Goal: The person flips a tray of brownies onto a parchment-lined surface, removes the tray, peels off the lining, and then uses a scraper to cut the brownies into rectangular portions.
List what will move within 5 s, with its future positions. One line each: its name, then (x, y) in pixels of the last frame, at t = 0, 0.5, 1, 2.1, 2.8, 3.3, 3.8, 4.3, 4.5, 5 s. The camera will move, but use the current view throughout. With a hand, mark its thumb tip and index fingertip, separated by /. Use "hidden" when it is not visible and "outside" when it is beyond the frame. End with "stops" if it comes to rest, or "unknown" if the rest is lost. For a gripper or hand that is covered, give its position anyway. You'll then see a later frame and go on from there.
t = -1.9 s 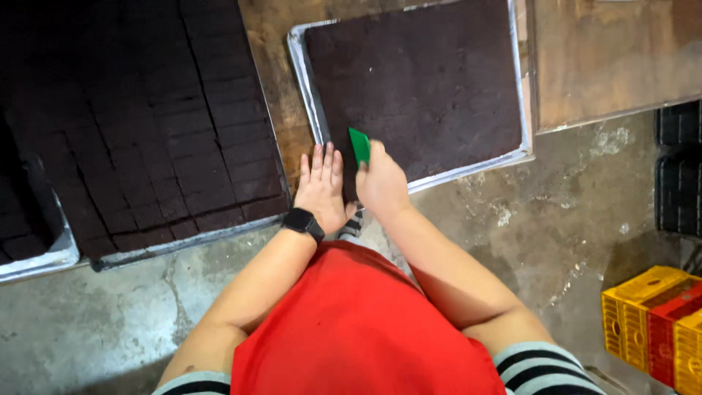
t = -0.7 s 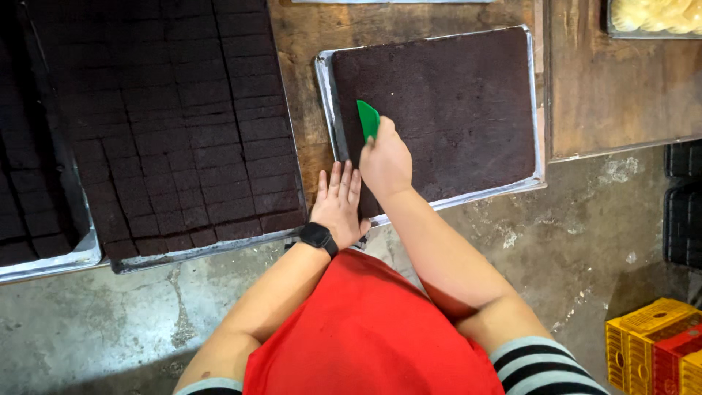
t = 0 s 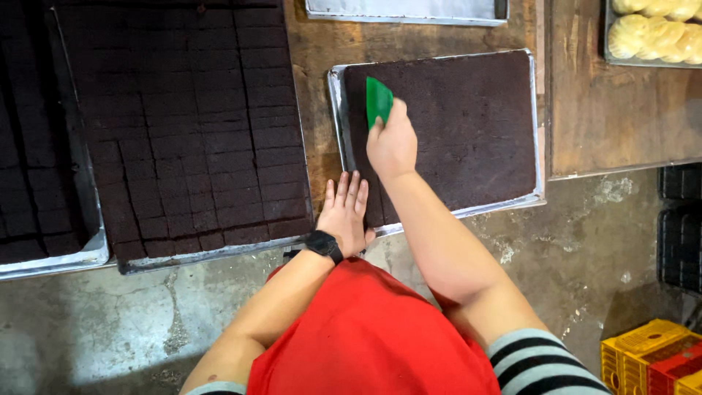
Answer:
green plastic scraper: (378, 102) (370, 78) (369, 76) (551, 121) (556, 147) (529, 207) (516, 209) (523, 216) (511, 234) (443, 221)
left hand: (372, 232)/(361, 180) (374, 230)/(363, 178) (374, 230)/(362, 178) (379, 117)/(355, 86) (397, 208)/(369, 170) (396, 222)/(376, 169) (398, 222)/(377, 169) (398, 221)/(377, 167) (399, 219)/(377, 165) (390, 216)/(373, 163)
right hand: (380, 119)/(390, 103) (371, 91)/(381, 76) (375, 91)/(381, 77) (552, 124)/(558, 109) (559, 150)/(566, 133) (531, 228)/(526, 212) (514, 231)/(505, 215) (515, 242)/(508, 224) (504, 259)/(495, 240) (438, 242)/(428, 224)

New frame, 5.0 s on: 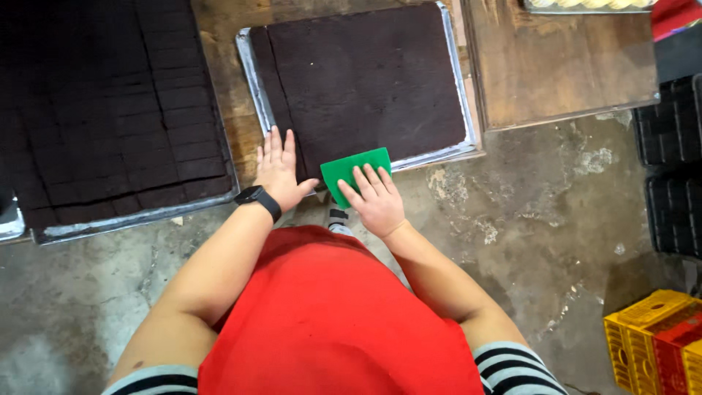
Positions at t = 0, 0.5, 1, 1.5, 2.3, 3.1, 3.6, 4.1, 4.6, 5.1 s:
green plastic scraper: (355, 174) (342, 174) (361, 166) (437, 168) (431, 162) (386, 171) (349, 177) (344, 178) (340, 180) (395, 170)
right hand: (356, 198)/(340, 179) (343, 196)/(328, 179) (371, 192)/(367, 163) (444, 175)/(450, 155) (434, 181)/(440, 162) (392, 188)/(396, 166) (355, 205)/(338, 188) (347, 207)/(329, 194) (343, 210)/(328, 194) (402, 186)/(412, 154)

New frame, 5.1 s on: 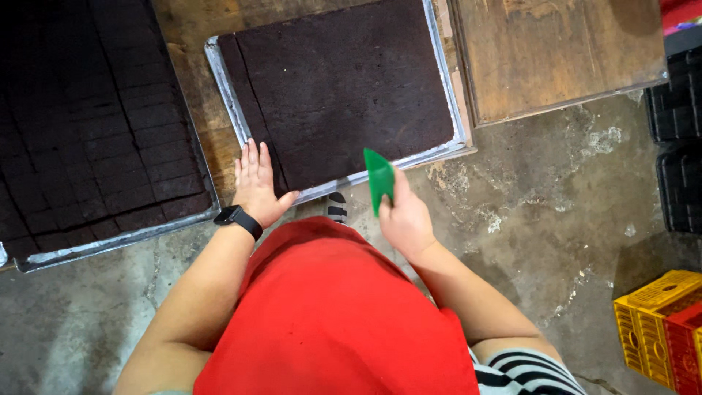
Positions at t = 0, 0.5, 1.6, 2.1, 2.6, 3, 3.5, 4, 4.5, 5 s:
green plastic scraper: (380, 179) (366, 179) (394, 171) (393, 168) (479, 156) (452, 155) (389, 138) (387, 131) (382, 125) (376, 118)
right hand: (387, 196)/(397, 162) (372, 203)/(383, 165) (400, 196)/(410, 158) (396, 196)/(409, 155) (482, 167)/(508, 137) (459, 163)/(479, 132) (397, 152)/(406, 117) (393, 151)/(402, 116) (388, 148)/(398, 111) (382, 143)/(390, 110)

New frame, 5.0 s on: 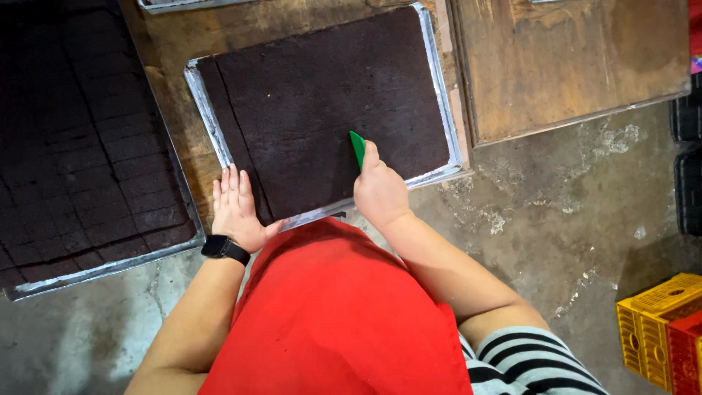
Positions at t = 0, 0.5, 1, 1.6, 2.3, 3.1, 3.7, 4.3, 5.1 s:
green plastic scraper: (358, 149) (353, 143) (359, 145) (352, 116) (343, 85) (328, 39) (325, 52) (352, 138) (350, 168)
right hand: (364, 174)/(373, 141) (357, 162)/(365, 152) (363, 160)/(370, 149) (355, 128)/(363, 122) (348, 96)/(354, 90) (333, 54)/(340, 47) (339, 64)/(339, 55) (362, 155)/(365, 143) (356, 170)/(368, 156)

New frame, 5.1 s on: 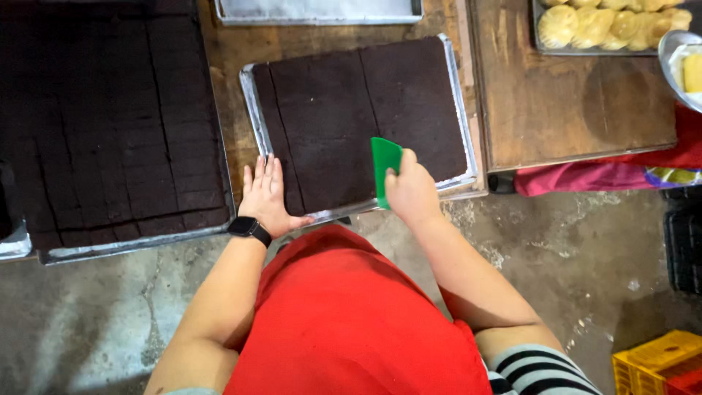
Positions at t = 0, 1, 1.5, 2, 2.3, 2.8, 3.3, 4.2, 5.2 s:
green plastic scraper: (385, 168) (343, 155) (444, 161) (350, 161) (344, 151) (341, 149) (331, 115) (325, 81) (320, 80)
right hand: (391, 170)/(402, 157) (350, 168)/(356, 161) (450, 157)/(461, 150) (355, 168)/(365, 158) (348, 164)/(356, 158) (347, 162)/(353, 152) (336, 129)/(343, 120) (328, 94)/(334, 85) (329, 91)/(332, 78)

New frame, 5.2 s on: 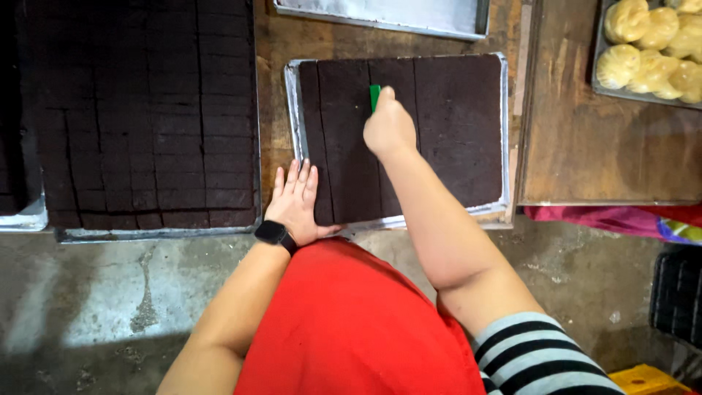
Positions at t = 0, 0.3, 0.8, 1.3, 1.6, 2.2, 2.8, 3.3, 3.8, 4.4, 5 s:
green plastic scraper: (374, 98) (376, 153) (439, 194) (561, 208) (572, 194) (562, 197) (521, 197) (342, 208) (335, 195) (337, 187) (335, 182)
left hand: (340, 230)/(311, 167) (337, 231)/(310, 166) (343, 219)/(313, 155) (367, 103)/(367, 99) (372, 101)/(370, 101) (373, 103)/(367, 105) (278, 253)/(273, 248) (309, 251)/(285, 189) (320, 238)/(296, 175) (320, 233)/(297, 174) (321, 232)/(298, 172)
right hand: (382, 111)/(386, 97) (382, 167)/(388, 156) (447, 195)/(467, 187) (570, 206)/(579, 195) (580, 190)/(588, 181) (569, 194)/(576, 184) (529, 194)/(539, 180) (348, 208)/(360, 196) (339, 200)/(351, 190) (342, 199)/(354, 186) (338, 195)/(350, 184)

